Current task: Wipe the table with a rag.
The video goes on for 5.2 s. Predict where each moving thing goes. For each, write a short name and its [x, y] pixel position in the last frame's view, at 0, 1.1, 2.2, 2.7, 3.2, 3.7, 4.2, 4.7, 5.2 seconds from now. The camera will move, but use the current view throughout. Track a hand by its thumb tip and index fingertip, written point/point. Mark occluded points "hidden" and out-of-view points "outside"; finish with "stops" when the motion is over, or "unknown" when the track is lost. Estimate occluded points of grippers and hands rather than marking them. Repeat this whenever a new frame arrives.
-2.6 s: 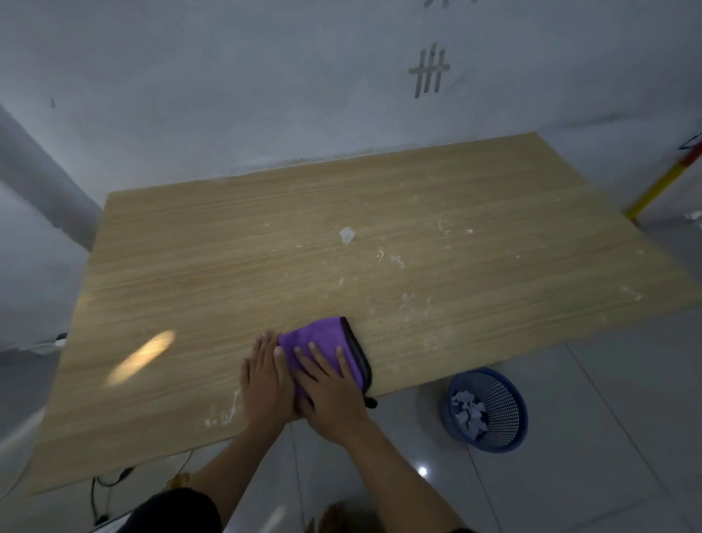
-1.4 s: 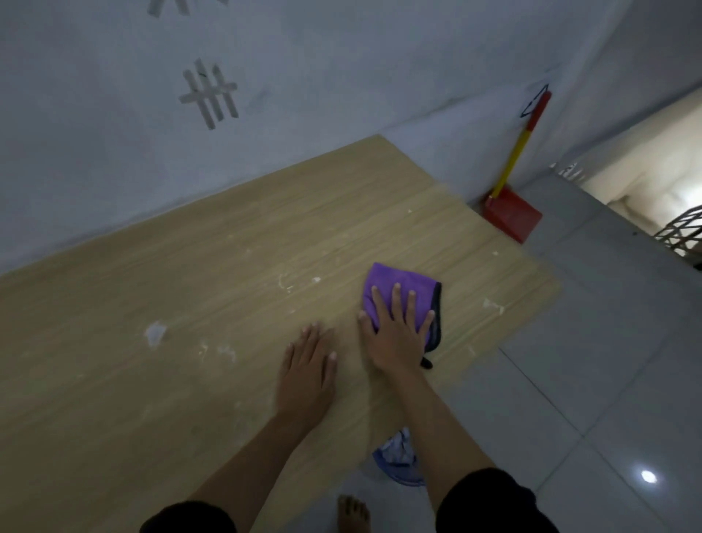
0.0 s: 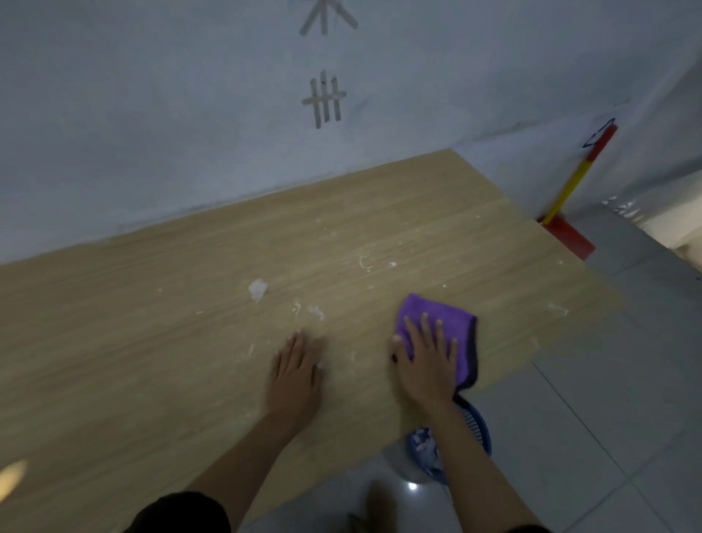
purple rag with black trim: [438, 341] [368, 196] [449, 200] [535, 252] [600, 287] [470, 322] [436, 315] [509, 327] [474, 323]
left hand: [319, 364]/[317, 332] [362, 211]/[345, 205] [414, 219]/[389, 208] [419, 262]/[408, 245] [450, 298]/[442, 276] [472, 320]/[471, 301] [436, 333]/[412, 320] [519, 351]/[512, 326] [487, 346]/[468, 340]
right hand: [399, 336]/[411, 315] [354, 205]/[346, 198] [428, 207]/[427, 194] [498, 249]/[507, 236] [560, 276]/[575, 266] [451, 338]/[442, 323] [542, 323]/[534, 309] [572, 314]/[562, 301] [497, 323]/[479, 305]

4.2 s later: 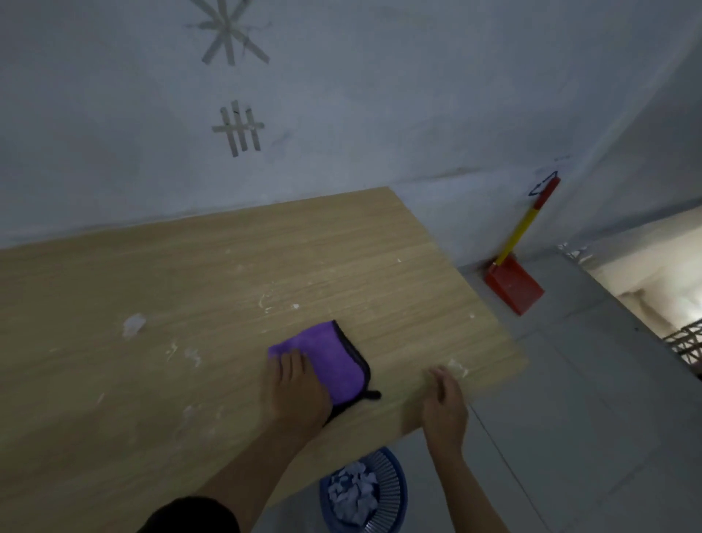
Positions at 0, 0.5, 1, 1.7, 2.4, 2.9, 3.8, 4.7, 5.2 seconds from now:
purple rag with black trim: [324, 368] [400, 386] [356, 382] [378, 396] [393, 392] [221, 488] [55, 500] outside outside
left hand: [317, 391]/[300, 372] [405, 415]/[406, 385] [365, 410]/[349, 401] [289, 443]/[272, 406] [265, 457]/[260, 414] [109, 519]/[113, 478] outside outside outside
right hand: [432, 385]/[427, 369] [463, 378]/[457, 362] [377, 386]/[368, 361] [360, 410]/[349, 382] [364, 409]/[365, 372] outside/[179, 498] outside/[13, 481] outside outside

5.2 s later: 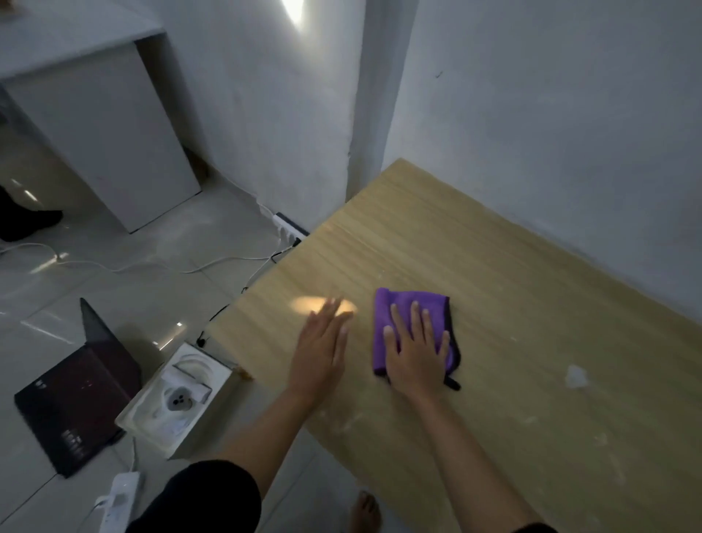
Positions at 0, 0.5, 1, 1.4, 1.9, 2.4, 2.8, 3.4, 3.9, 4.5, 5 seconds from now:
purple rag with black trim: [415, 335] [530, 404] [544, 317] [565, 284] [524, 250] [495, 280] [491, 311] [373, 300] [331, 271] [365, 268] [424, 197]
left hand: [347, 326]/[353, 310] [548, 432]/[555, 405] [569, 331]/[562, 311] [592, 300]/[585, 275] [553, 264]/[544, 241] [516, 299]/[506, 283] [456, 287]/[462, 292] [343, 258]/[344, 260] [313, 246]/[312, 250] [354, 241]/[349, 235] [405, 179]/[420, 172]
right hand: [392, 325]/[399, 303] [619, 388]/[584, 371] [614, 341]/[606, 329] [612, 325]/[617, 313] [599, 325]/[608, 311] [594, 318]/[605, 310] [488, 317]/[501, 304] [355, 314]/[370, 287] [319, 263]/[324, 257] [385, 272]/[407, 267] [448, 202]/[460, 205]

